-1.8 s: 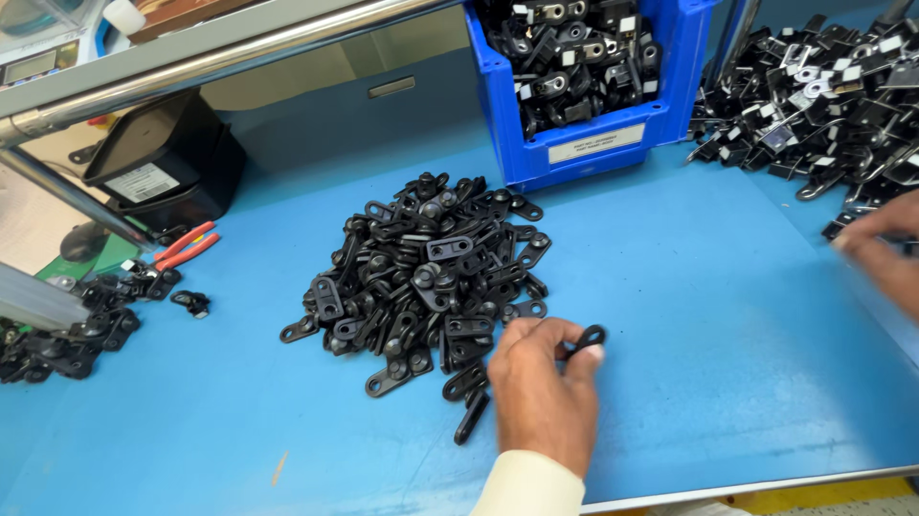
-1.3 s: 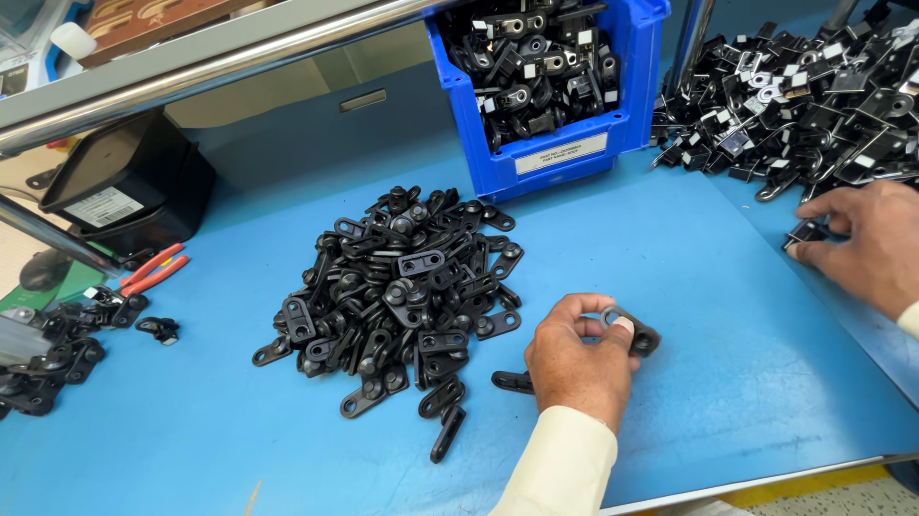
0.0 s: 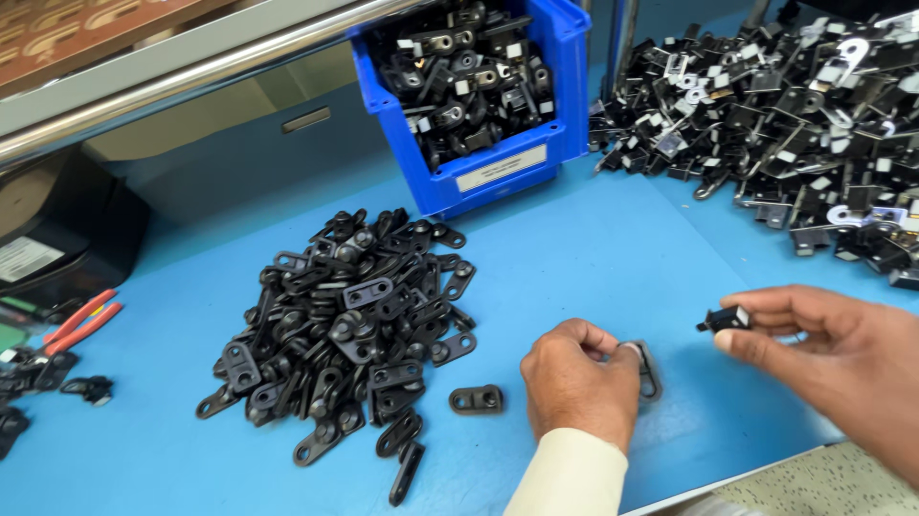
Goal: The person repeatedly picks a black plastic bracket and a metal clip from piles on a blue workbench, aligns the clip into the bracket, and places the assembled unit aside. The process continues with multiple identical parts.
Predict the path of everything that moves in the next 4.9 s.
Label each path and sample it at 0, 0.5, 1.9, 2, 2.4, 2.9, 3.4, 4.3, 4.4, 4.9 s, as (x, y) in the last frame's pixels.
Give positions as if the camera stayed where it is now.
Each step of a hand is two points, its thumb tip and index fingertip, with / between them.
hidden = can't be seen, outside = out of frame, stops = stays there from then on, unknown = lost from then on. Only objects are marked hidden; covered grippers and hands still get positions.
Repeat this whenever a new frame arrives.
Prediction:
black plastic bracket: (643, 371) (667, 369) (653, 340) (660, 346) (646, 341) (673, 356) (661, 352) (654, 358) (656, 357) (667, 364)
metal clip with white pad: (727, 320) (684, 352) (671, 343) (671, 345) (667, 337) (675, 355) (666, 351) (660, 356) (660, 355) (671, 363)
left hand: (625, 350)/(613, 359) (647, 352)/(650, 365) (650, 364)/(634, 335) (660, 374)/(646, 343) (668, 365)/(642, 330) (695, 375)/(672, 334) (670, 369)/(654, 329) (659, 376)/(653, 339) (659, 375)/(653, 335) (679, 384)/(668, 329)
right hand: (727, 345)/(731, 316) (694, 376)/(704, 349) (688, 337)/(676, 343) (691, 338)/(677, 340) (687, 341)/(678, 332) (693, 343)/(696, 370) (691, 340)/(682, 365) (690, 365)/(689, 372) (688, 365)/(689, 365) (690, 347)/(687, 375)

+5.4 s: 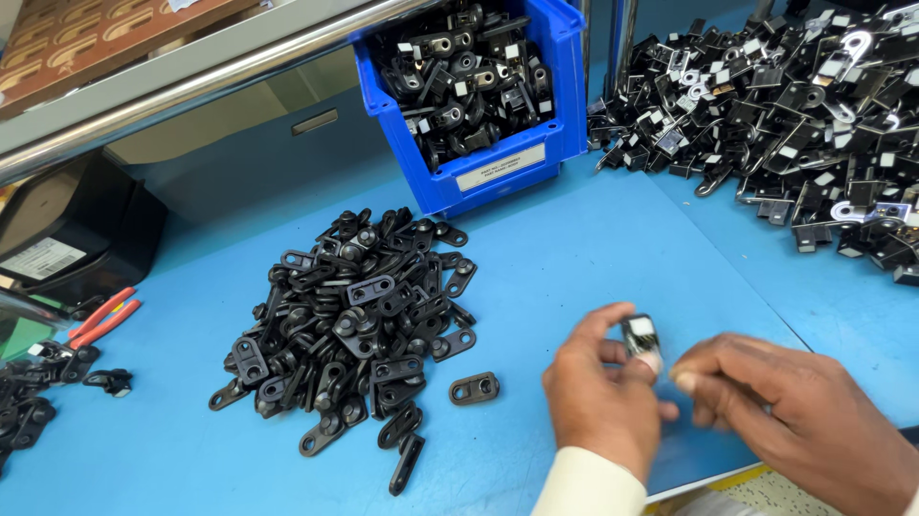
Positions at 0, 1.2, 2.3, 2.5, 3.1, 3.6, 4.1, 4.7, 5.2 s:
black plastic bracket: (642, 343) (654, 324) (659, 327) (667, 324) (661, 328) (657, 331) (662, 340) (687, 371) outside
metal clip with white pad: (645, 341) (654, 324) (678, 326) (682, 321) (676, 325) (674, 326) (674, 335) (688, 359) (786, 515)
left hand: (651, 356)/(636, 313) (668, 338)/(643, 304) (673, 308)/(646, 308) (685, 315)/(668, 307) (667, 317)/(657, 312) (666, 321)/(651, 320) (668, 326)/(652, 327) (652, 341)/(653, 348) (601, 406)/(604, 399)
right hand: (696, 371)/(687, 362) (704, 351)/(687, 334) (706, 323)/(694, 337) (711, 314)/(700, 324) (692, 324)/(681, 335) (689, 325)/(680, 318) (694, 316)/(679, 318) (727, 351)/(710, 362) outside/(817, 508)

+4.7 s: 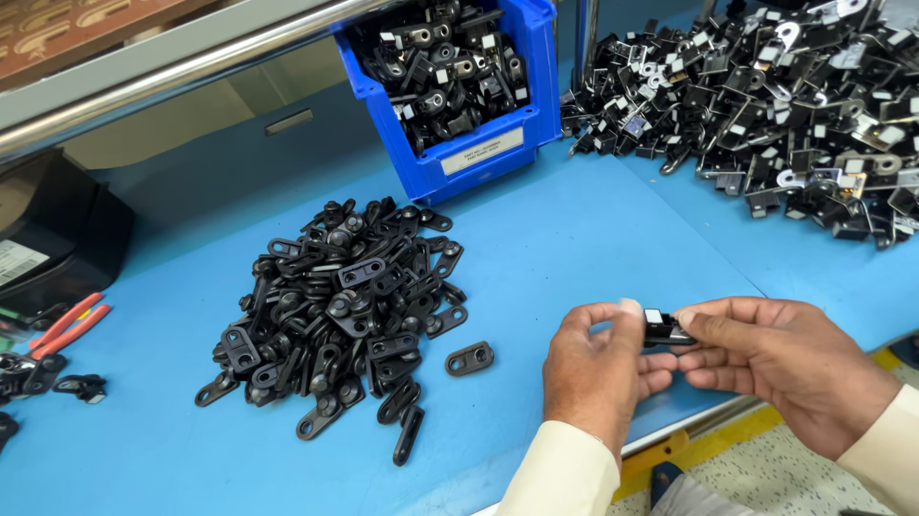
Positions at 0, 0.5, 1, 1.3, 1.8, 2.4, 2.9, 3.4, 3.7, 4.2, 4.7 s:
black plastic bracket: (662, 337) (764, 476) hidden hidden hidden hidden hidden hidden hidden hidden hidden
metal clip with white pad: (662, 325) (756, 471) hidden hidden hidden hidden hidden hidden hidden hidden hidden
black plastic bracket: (470, 358) (470, 358) (489, 357) (514, 328) (591, 325) (626, 329) (629, 323) stops
metal clip with white pad: (762, 202) (762, 202) (762, 202) (773, 202) (673, 255) (656, 282) (642, 300) stops
left hand: (630, 307)/(630, 316) (587, 371)/(589, 365) (492, 366)/(488, 350) (527, 335)/(508, 309) (584, 321)/(568, 312) (606, 320)/(600, 331) (628, 334)/(612, 341) (632, 336)/(621, 318) (634, 343)/(630, 328) (634, 344)/(622, 329) (640, 341)/(611, 310)
right hand: (696, 318)/(681, 330) (795, 472)/(783, 462) (722, 467)/(717, 459) (778, 222)/(777, 181) (701, 273)/(695, 246) (678, 322)/(673, 297) (645, 336)/(653, 315) (648, 339)/(639, 315) (653, 321)/(645, 319) (652, 311)/(643, 314) (661, 327)/(660, 331)

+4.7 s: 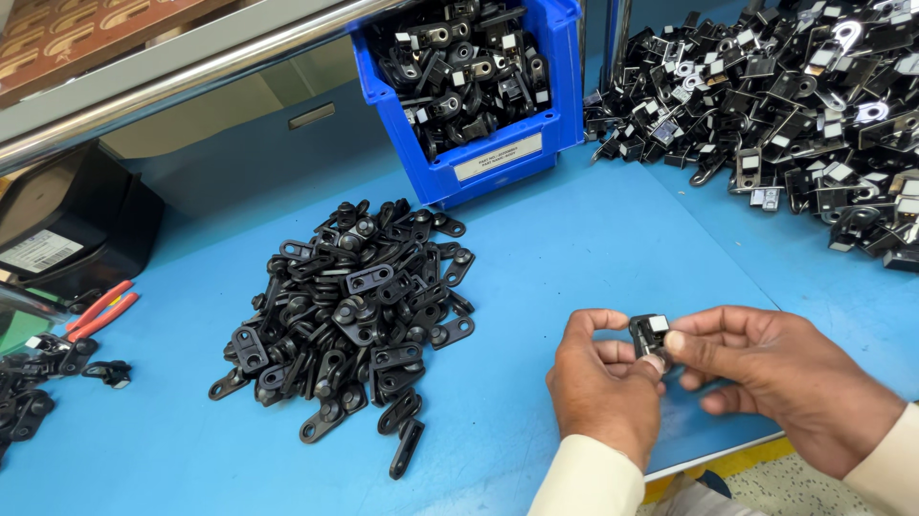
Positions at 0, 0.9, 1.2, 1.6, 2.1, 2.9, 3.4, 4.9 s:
black plastic bracket: (645, 337) (656, 339) (658, 336) (659, 335) (656, 340) (650, 329) (640, 334) (670, 357)
metal clip with white pad: (655, 334) (654, 340) (654, 328) (649, 326) (645, 330) (654, 332) (649, 341) (666, 352)
left hand: (656, 362)/(628, 327) (667, 358)/(644, 321) (672, 352)/(644, 324) (656, 353)/(635, 330) (665, 352)/(645, 310) (664, 344)/(636, 316) (657, 330)/(627, 319) (643, 329)/(668, 349)
right hand: (682, 346)/(681, 348) (682, 339)/(674, 361) (685, 329)/(679, 349) (696, 345)/(696, 351) (699, 360)/(690, 371) (693, 368)/(687, 368) (684, 353)/(671, 335) (694, 326)/(682, 342)

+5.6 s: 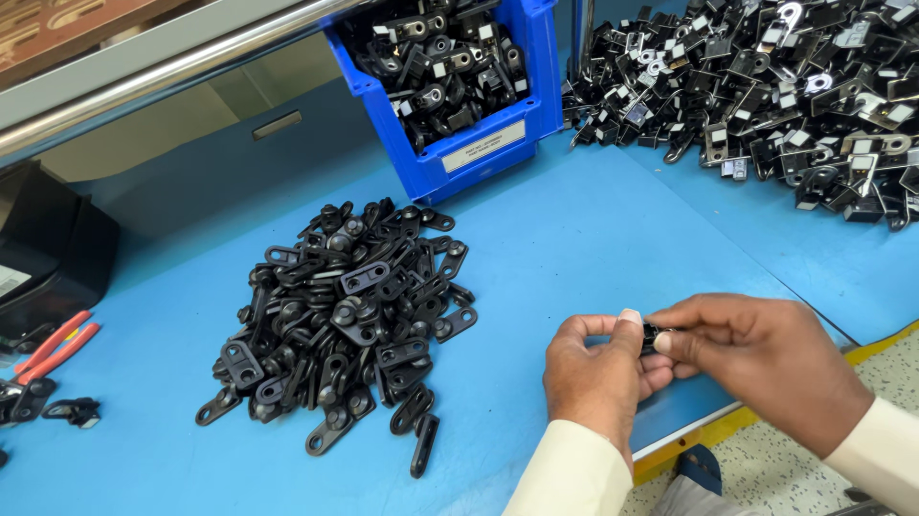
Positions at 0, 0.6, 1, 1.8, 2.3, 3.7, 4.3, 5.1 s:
black plastic bracket: (648, 340) (753, 511) hidden hidden hidden hidden hidden hidden
metal clip with white pad: (652, 337) (756, 515) hidden hidden hidden hidden hidden hidden
black plastic bracket: (424, 446) (420, 425) (418, 414) (571, 366) (558, 365) (556, 339) (608, 350) (644, 338)
metal clip with white pad: hidden hidden hidden (675, 246) (691, 250) (668, 271) (670, 304) (655, 322)
left hand: (628, 315)/(629, 325) (496, 414)/(488, 405) (430, 427)/(416, 406) (556, 375)/(559, 346) (563, 361)/(536, 325) (558, 345)/(546, 326) (593, 350)/(579, 341) (614, 329)/(614, 344)
right hand: (668, 338)/(654, 320) (755, 486)/(758, 475) (697, 436)/(687, 421) (695, 234)/(661, 230) (710, 242)/(649, 244) (664, 288)/(671, 259) (672, 326)/(672, 285) (666, 344)/(661, 312)

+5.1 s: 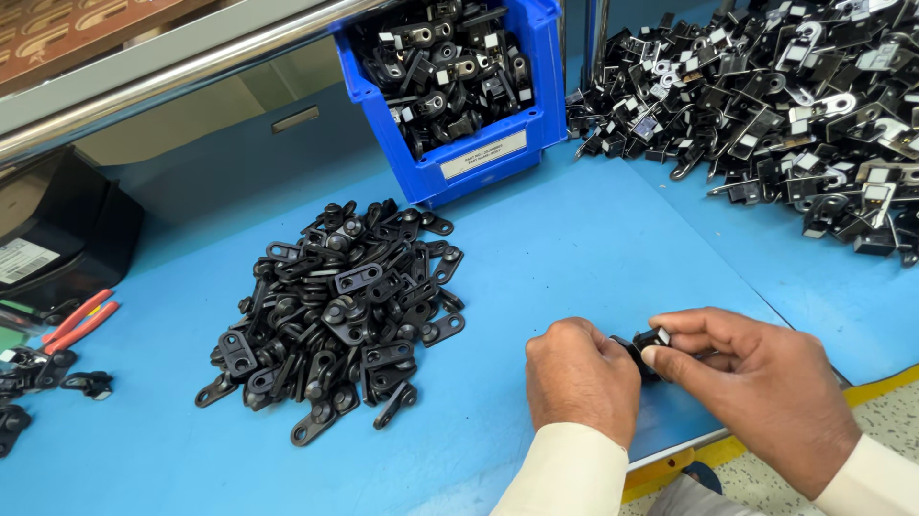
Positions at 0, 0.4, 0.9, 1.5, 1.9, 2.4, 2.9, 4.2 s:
black plastic bracket: (632, 357) (628, 348) (628, 353) (620, 343) (614, 337) (617, 337) (639, 342) (620, 330)
metal clip with white pad: (652, 340) (647, 342) (643, 359) (638, 329) (627, 339) (622, 334) (641, 341) (619, 332)
left hand: (606, 344)/(606, 359) (621, 353)/(608, 366) (616, 350)/(613, 352) (626, 356)/(617, 331) (607, 356)/(600, 337) (623, 353)/(605, 321) (644, 354)/(621, 321) (630, 331)/(595, 322)
right hand: (660, 363)/(660, 330) (647, 359)/(654, 326) (651, 379)/(639, 344) (652, 341)/(643, 334) (648, 329)/(640, 336) (659, 335)/(665, 351) (665, 329)/(663, 351) (666, 357)/(657, 353)

